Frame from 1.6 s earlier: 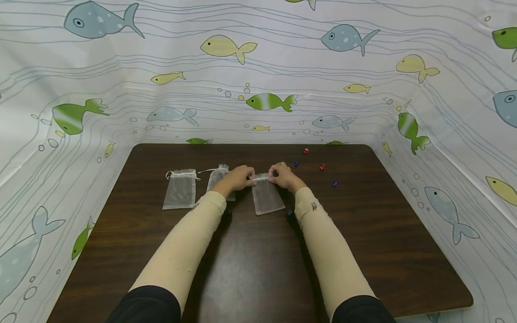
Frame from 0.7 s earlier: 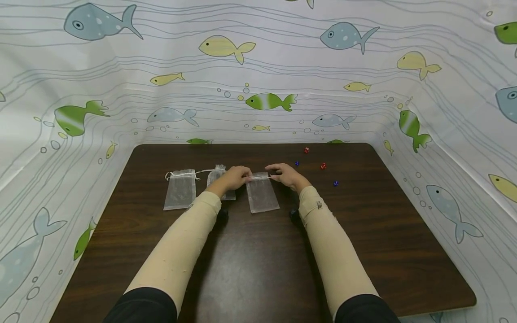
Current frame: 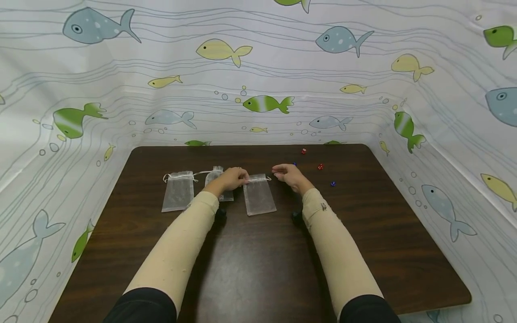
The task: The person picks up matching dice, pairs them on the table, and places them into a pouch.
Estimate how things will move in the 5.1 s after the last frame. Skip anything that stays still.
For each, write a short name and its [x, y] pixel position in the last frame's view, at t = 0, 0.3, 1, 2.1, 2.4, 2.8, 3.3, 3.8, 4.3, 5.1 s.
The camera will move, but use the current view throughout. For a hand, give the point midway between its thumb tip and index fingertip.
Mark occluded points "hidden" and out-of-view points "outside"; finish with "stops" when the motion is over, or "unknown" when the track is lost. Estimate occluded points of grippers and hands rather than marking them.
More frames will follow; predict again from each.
blue die: [295, 164] hidden hidden hidden [281, 180] stops
blue die: [333, 184] [333, 184] [333, 184] [333, 184] [333, 184] [333, 184] [332, 185] [331, 186] [330, 188] [309, 181]
right hand: [271, 173] [271, 174] [287, 161] [279, 171] [277, 181] [280, 178] [319, 175] [325, 183] [325, 186] [302, 180]

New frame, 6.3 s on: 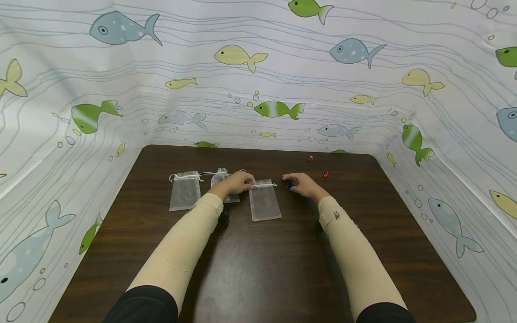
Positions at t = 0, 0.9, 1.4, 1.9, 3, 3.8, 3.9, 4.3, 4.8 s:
right hand: [283, 185] [278, 185] [277, 183] [276, 182] [273, 174] [261, 167] [261, 168] [261, 169] [270, 168]

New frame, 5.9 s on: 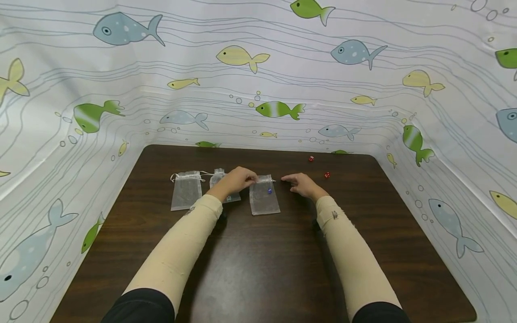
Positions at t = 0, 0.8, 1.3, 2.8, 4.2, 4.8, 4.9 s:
blue die: [270, 191] [270, 191] [270, 191] [269, 190] [265, 206] [259, 206] [260, 206]
blue die: hidden hidden hidden [264, 193] [260, 206] [255, 205] [255, 205]
left hand: [252, 183] [253, 184] [254, 184] [252, 178] [246, 170] [240, 170] [239, 171]
right hand: [283, 185] [283, 185] [271, 168] [265, 173] [273, 175] [278, 176] [280, 176]

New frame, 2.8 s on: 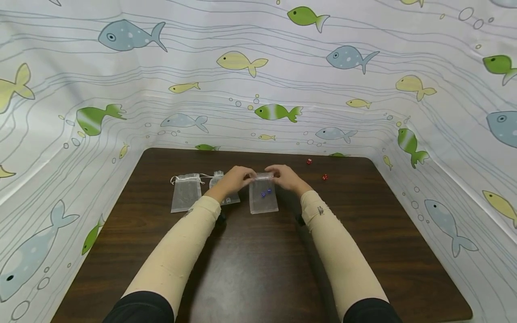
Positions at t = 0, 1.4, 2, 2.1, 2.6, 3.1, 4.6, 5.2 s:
blue die: [268, 191] [263, 207] [258, 208] [259, 207] [260, 203] stops
blue die: [263, 195] [259, 207] [254, 207] stops
left hand: [252, 180] [246, 171] [239, 172] [238, 173] [235, 167] [231, 160] [175, 179] [169, 175]
right hand: [264, 175] [272, 177] [276, 178] [278, 177] [280, 173] stops

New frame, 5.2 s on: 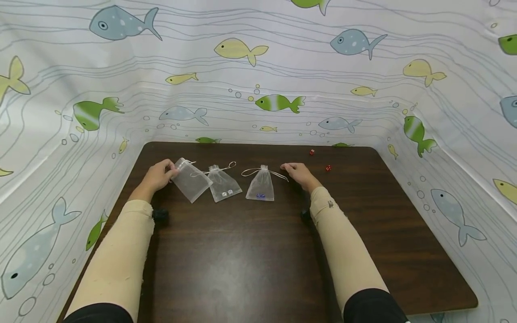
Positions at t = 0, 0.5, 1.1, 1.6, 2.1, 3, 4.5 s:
sheer white drawstring pouch: [191, 180] [186, 185] [185, 187] [185, 190] [186, 190] [178, 169] [180, 166]
left hand: [169, 170] [170, 172] [170, 175] [171, 177] [170, 178] [158, 158] [170, 173]
right hand: [279, 166] [305, 160] [326, 164] stops

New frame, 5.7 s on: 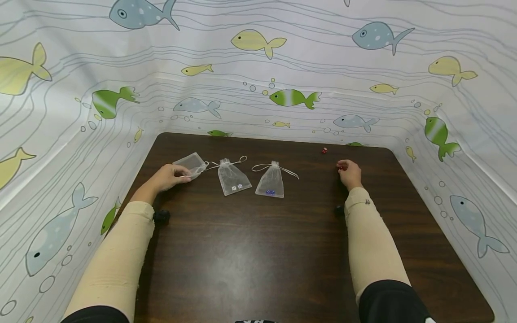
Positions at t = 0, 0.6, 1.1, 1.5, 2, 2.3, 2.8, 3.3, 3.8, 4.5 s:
red die: [339, 166] [339, 167] [337, 169] [327, 171] [317, 173] [314, 175] stops
right hand: [337, 166] [336, 168] [333, 169] [323, 173] [314, 174] [311, 176] [311, 178] [309, 177] [310, 173] [319, 161]

